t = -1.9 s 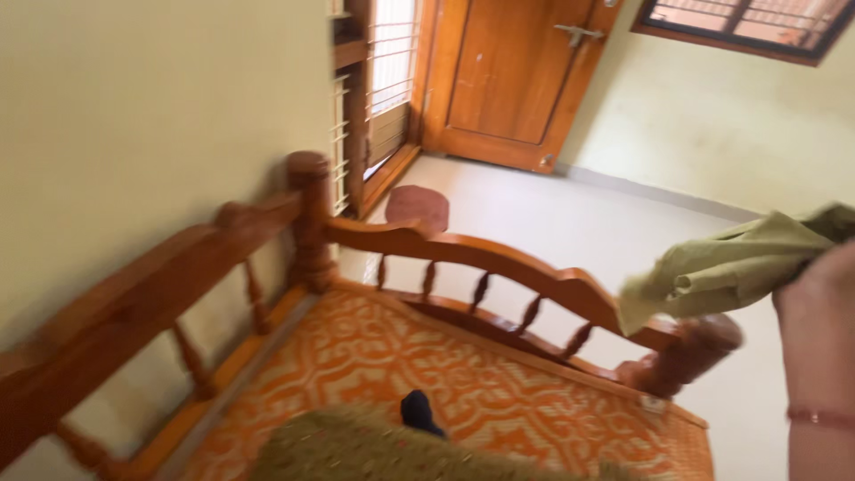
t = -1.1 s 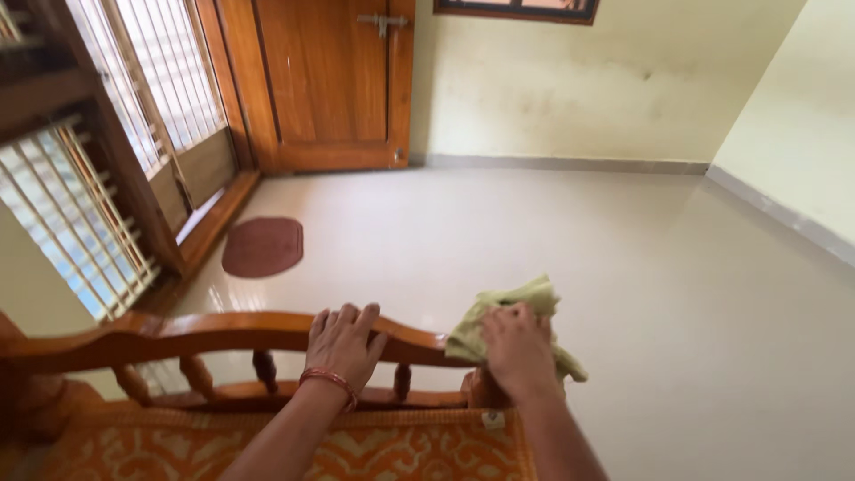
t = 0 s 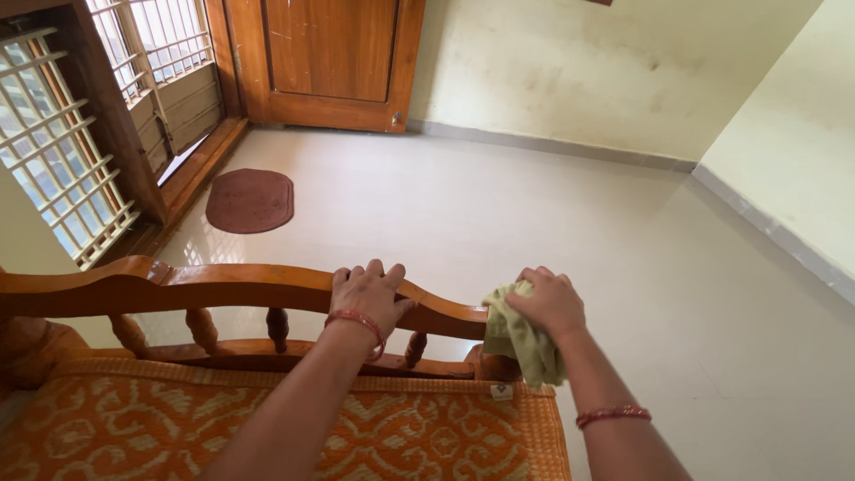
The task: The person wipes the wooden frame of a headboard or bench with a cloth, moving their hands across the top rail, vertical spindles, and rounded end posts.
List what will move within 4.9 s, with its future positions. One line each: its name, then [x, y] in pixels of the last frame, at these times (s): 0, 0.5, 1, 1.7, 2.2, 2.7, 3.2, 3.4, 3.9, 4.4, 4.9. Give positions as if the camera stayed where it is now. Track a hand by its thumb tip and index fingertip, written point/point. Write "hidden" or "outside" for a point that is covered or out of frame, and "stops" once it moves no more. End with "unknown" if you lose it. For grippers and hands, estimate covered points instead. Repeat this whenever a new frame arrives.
light green cloth: [518, 329] [504, 318] [518, 333] [512, 348] [506, 327] [499, 345] [498, 329] [499, 344] [500, 360] [513, 369] [506, 368]
right hand: [507, 299]/[517, 296] [509, 309]/[512, 296] [535, 292]/[530, 296] [512, 305]/[522, 298] [547, 296]/[546, 293] [512, 300]/[520, 291] [510, 313]/[531, 296] [511, 327]/[524, 305] [507, 347]/[567, 340] [508, 335]/[572, 318] [496, 324]/[575, 317]

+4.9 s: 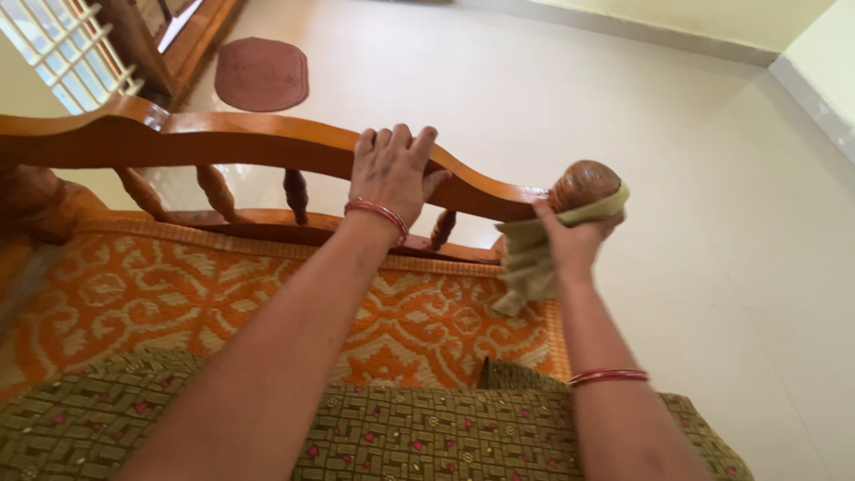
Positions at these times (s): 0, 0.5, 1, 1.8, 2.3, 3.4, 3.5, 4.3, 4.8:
light green cloth: [541, 244] [558, 228] [557, 261] [525, 275] [511, 251] [527, 271] [529, 274] [533, 277] [507, 262]
left hand: [448, 173]/[431, 137] [444, 174]/[426, 136] [448, 175]/[434, 136] [405, 198]/[424, 129] [416, 186]/[423, 121] [395, 217]/[391, 134] [402, 220]/[391, 133] [376, 200]/[389, 129] [360, 216]/[379, 129]
right hand: [537, 198]/[625, 196] [514, 216]/[615, 222] [561, 206]/[600, 184] [527, 235]/[562, 211] [505, 244]/[563, 224] [611, 227]/[575, 197] [614, 223]/[575, 197] [625, 206]/[582, 187] [511, 242]/[566, 228]

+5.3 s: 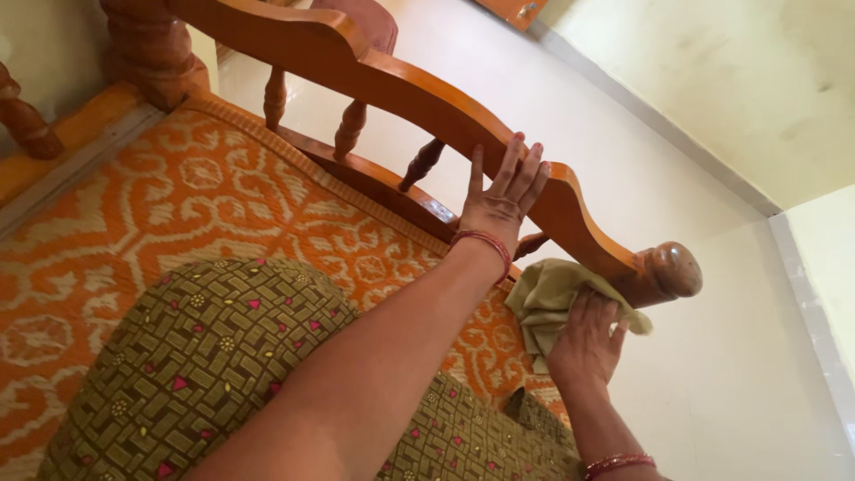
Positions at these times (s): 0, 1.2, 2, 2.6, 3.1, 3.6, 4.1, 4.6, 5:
light green cloth: [554, 302] [553, 326] [543, 321] [541, 319] [538, 316] [527, 307] [540, 312] [531, 305] [543, 306]
left hand: [468, 224]/[545, 165] [481, 210]/[549, 164] [477, 211]/[548, 170] [490, 208]/[554, 168] [485, 209]/[546, 168] [497, 207]/[547, 164] [488, 203]/[547, 163] [484, 210]/[551, 166] [490, 212]/[551, 167]
right hand: [567, 338]/[592, 286] [592, 330]/[575, 294] [583, 313]/[575, 285] [573, 296]/[575, 273] [576, 318]/[564, 297] [554, 299]/[562, 280] [557, 301]/[559, 278] [560, 302]/[565, 288] [561, 330]/[556, 313]

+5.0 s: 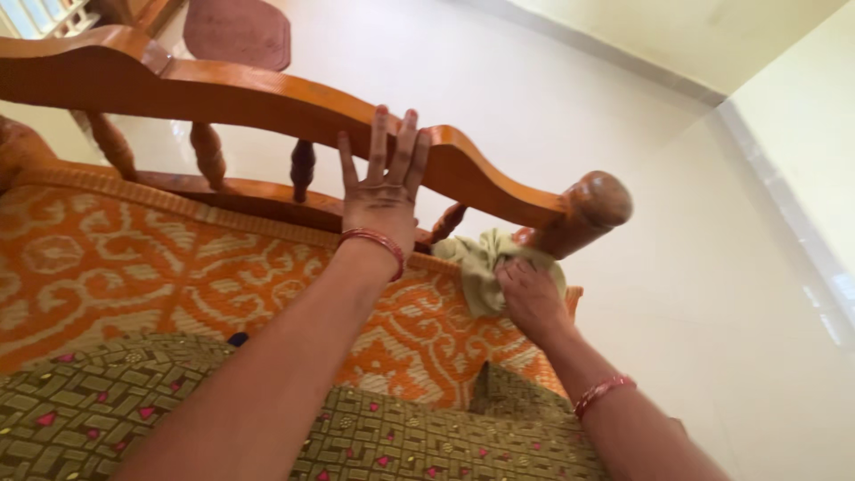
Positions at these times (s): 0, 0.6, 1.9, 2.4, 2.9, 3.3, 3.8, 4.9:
light green cloth: [490, 267] [507, 267] [470, 185] [510, 221] [530, 208] [519, 210] [501, 226] [535, 218]
left hand: [377, 195]/[428, 124] [427, 220]/[426, 129] [401, 215]/[424, 132] [403, 216]/[431, 135] [429, 221]/[426, 130] [413, 212]/[428, 130] [398, 205]/[428, 131] [401, 207]/[423, 133]
right hand: [513, 287]/[506, 270] [533, 265]/[551, 246] [458, 203]/[490, 155] [523, 220]/[526, 189] [520, 214]/[542, 200] [505, 233]/[552, 192] [458, 241]/[515, 219] [482, 232]/[523, 207]

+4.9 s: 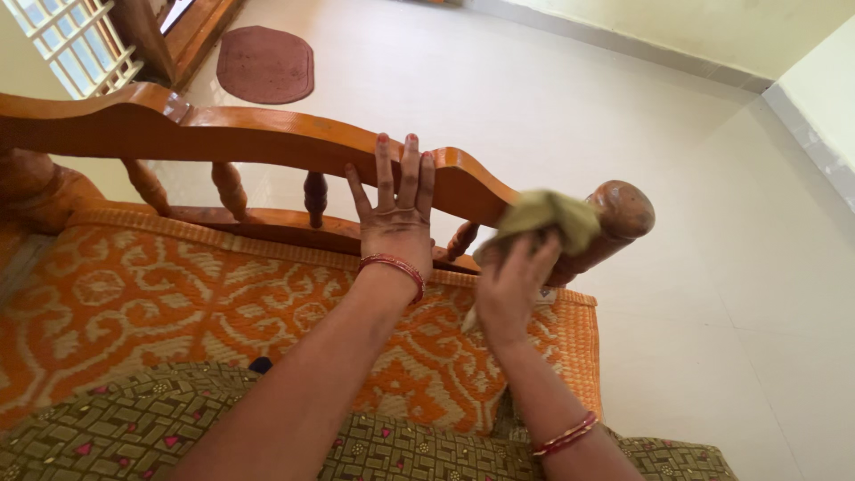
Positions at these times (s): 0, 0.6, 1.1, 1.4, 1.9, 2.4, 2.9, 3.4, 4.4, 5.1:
light green cloth: [545, 224] [491, 201] [671, 193] [578, 225] [595, 227] [570, 242] [585, 225] [605, 228] [488, 216] [439, 187]
left hand: [408, 222]/[425, 149] [437, 238]/[426, 150] [415, 232]/[428, 150] [402, 226]/[428, 149] [404, 225]/[425, 147] [427, 238]/[423, 149] [435, 241]/[426, 151] [373, 245]/[371, 152] [352, 201]/[343, 111] [345, 205]/[303, 103]
right hand: [491, 241]/[533, 214] [479, 224]/[507, 189] [725, 195]/[743, 174] [572, 217]/[584, 192] [619, 167]/[602, 174] [578, 197]/[590, 187] [633, 183]/[628, 179] [559, 207]/[561, 182] [509, 199]/[514, 171] [394, 157]/[425, 135]

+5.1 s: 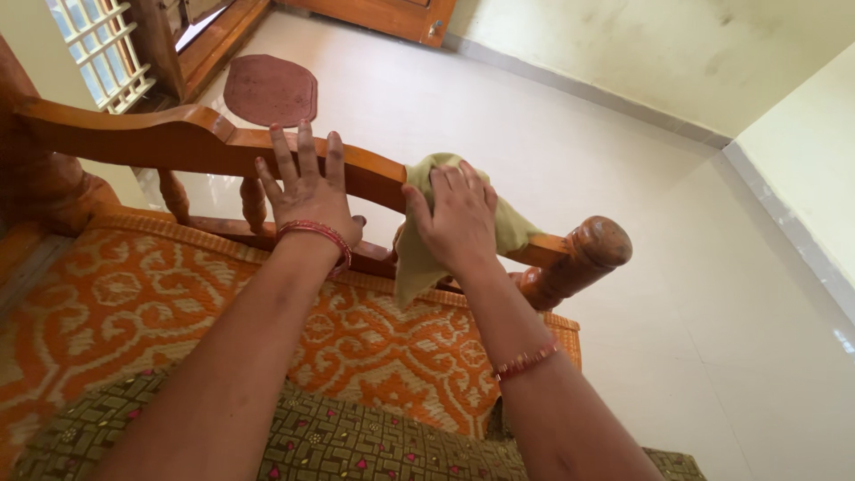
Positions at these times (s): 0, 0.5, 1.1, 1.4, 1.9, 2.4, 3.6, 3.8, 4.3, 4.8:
light green cloth: [448, 214] [432, 206] [423, 202] [422, 204] [451, 192] [536, 237] [427, 195] [462, 229] [436, 274] [472, 290]
right hand: [411, 185]/[437, 167] [390, 241]/[432, 186] [387, 241]/[428, 179] [372, 214]/[427, 165] [424, 210]/[437, 169] [517, 252]/[541, 228] [401, 223]/[420, 197] [438, 236]/[471, 216] [458, 264]/[467, 250] [496, 280]/[506, 277]

